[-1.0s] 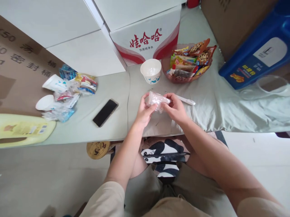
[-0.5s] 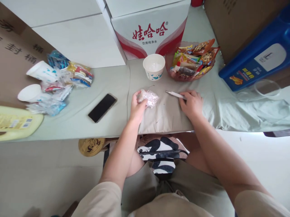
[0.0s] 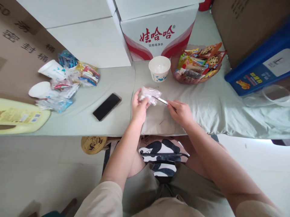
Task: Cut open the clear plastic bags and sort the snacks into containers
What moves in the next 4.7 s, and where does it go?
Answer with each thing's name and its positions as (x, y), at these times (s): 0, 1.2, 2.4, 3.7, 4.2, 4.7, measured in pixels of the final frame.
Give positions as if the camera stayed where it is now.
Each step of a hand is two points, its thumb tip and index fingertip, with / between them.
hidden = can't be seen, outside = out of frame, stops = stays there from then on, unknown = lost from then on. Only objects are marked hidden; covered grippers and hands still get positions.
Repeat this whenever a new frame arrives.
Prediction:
white utility knife: (166, 102) (183, 100) stops
clear plastic bag: (150, 95) (167, 106) (155, 116) (147, 115) (155, 110) (150, 100)
small yellow snack packet: (150, 95) (165, 108) (163, 113) (155, 117) (202, 98) (173, 55)
left hand: (149, 97)/(141, 89) (160, 106)/(159, 105) (144, 112)/(144, 114) (128, 101)/(127, 106) (132, 96)/(130, 99) (132, 97)/(129, 99)
right hand: (168, 105)/(163, 105) (182, 107)/(180, 107) (172, 124)/(168, 123) (161, 120)/(151, 113) (194, 103)/(202, 92) (168, 43)/(171, 38)

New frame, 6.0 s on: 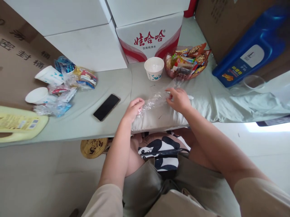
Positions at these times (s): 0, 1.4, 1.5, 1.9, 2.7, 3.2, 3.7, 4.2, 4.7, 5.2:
clear plastic bag: (155, 101) (156, 103) (154, 106) (152, 107) (153, 104) (154, 107) (156, 103) (157, 102) (156, 105) (156, 111)
left hand: (146, 102)/(143, 104) (143, 112)/(143, 113) (142, 112)/(140, 114) (141, 114)/(139, 116) (145, 111)/(136, 115) (141, 114)/(140, 116) (137, 104)/(129, 108) (138, 105)/(135, 104) (137, 105)/(132, 99) (138, 109)/(136, 99)
right hand: (168, 98)/(165, 92) (173, 100)/(171, 96) (173, 103)/(170, 103) (166, 113)/(163, 110) (168, 112)/(166, 107) (174, 111)/(176, 112) (176, 103)/(177, 102) (182, 97)/(182, 97) (180, 98)/(179, 91) (178, 112)/(172, 96)

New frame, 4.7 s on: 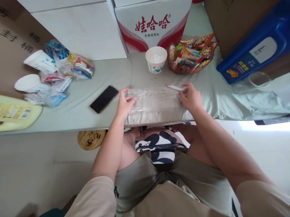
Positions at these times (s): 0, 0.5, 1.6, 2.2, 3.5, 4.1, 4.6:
clear plastic bag: (155, 99) (155, 105) (159, 101) (160, 103) (155, 104) (158, 98) (157, 104)
left hand: (135, 99)/(131, 92) (136, 102)/(135, 92) (152, 99)/(153, 95) (149, 95)/(146, 100) (147, 101)/(143, 89) (150, 101)/(151, 97) (147, 98)/(147, 100)
right hand: (181, 94)/(180, 86) (178, 108)/(173, 91) (164, 100)/(160, 95) (171, 98)/(165, 102) (162, 99)/(165, 85) (161, 98)/(163, 96) (172, 90)/(166, 100)

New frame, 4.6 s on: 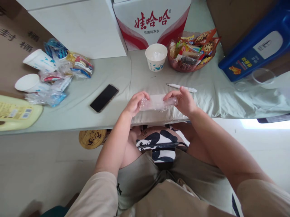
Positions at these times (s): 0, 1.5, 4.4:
clear plastic bag: (157, 102) (145, 88) (156, 55)
left hand: (147, 97)/(147, 98) (150, 88)/(145, 88) unknown
right hand: (172, 88)/(166, 99) (166, 94)/(167, 89) (145, 105)/(142, 105)

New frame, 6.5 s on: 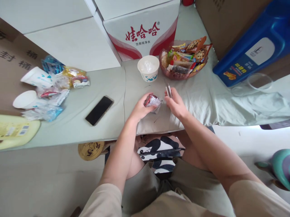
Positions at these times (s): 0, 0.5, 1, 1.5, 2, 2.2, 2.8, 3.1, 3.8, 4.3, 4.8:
white utility knife: (169, 92) (170, 90) (162, 96) (158, 100) (169, 93) (168, 95) (170, 101) stops
clear plastic bag: (153, 102) (153, 97) (149, 96) (149, 96) (150, 99) (148, 101) (149, 100) (151, 107) (145, 104) (145, 100) (150, 100)
blue and red snack packet: (152, 101) (153, 97) (147, 96) (147, 96) (149, 100) (148, 101) (149, 101) (151, 107) (151, 108) (151, 102) (151, 101)
left hand: (158, 105)/(153, 94) (154, 99)/(144, 87) (150, 101)/(141, 87) (152, 101)/(144, 88) (148, 101)/(143, 92) (152, 105)/(146, 93) (150, 98)/(148, 97) (144, 95)/(144, 97) (136, 93)/(134, 97) (130, 93)/(127, 97) (135, 98)/(133, 91)
right hand: (160, 100)/(160, 94) (164, 93)/(164, 93) (162, 97)/(157, 93) (160, 101)/(156, 98) (171, 96)/(169, 88) (167, 98)/(165, 90) (154, 109)/(153, 96) (154, 108)/(153, 97) (155, 112)/(151, 105) (166, 102)/(161, 95) (172, 99)/(169, 98)

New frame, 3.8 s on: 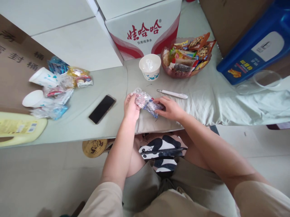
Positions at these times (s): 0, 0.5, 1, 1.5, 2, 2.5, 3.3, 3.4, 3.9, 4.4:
clear plastic bag: (146, 102) (147, 99) (151, 99) (153, 103) (152, 105) (153, 101) (150, 107) (149, 107) (157, 117) (158, 120)
blue and red snack packet: (153, 107) (152, 101) (152, 100) (152, 103) (153, 105) (154, 101) (162, 105) (163, 104) (163, 105) (163, 109)
left hand: (137, 92)/(135, 96) (131, 92)/(128, 96) (137, 97)/(135, 90) (142, 101)/(143, 100) (146, 105)/(148, 98) (144, 103)/(143, 105) (134, 106)/(131, 111) (136, 105)/(134, 107) (152, 110)/(154, 104) (158, 111)/(157, 104)
right hand: (156, 111)/(152, 104) (167, 101)/(162, 94) (173, 98)/(170, 96) (168, 99)/(164, 98) (160, 108)/(158, 99) (166, 99)/(165, 101) (171, 108)/(169, 110) (169, 116)/(168, 118) (172, 124)/(174, 124) (166, 111)/(168, 100)

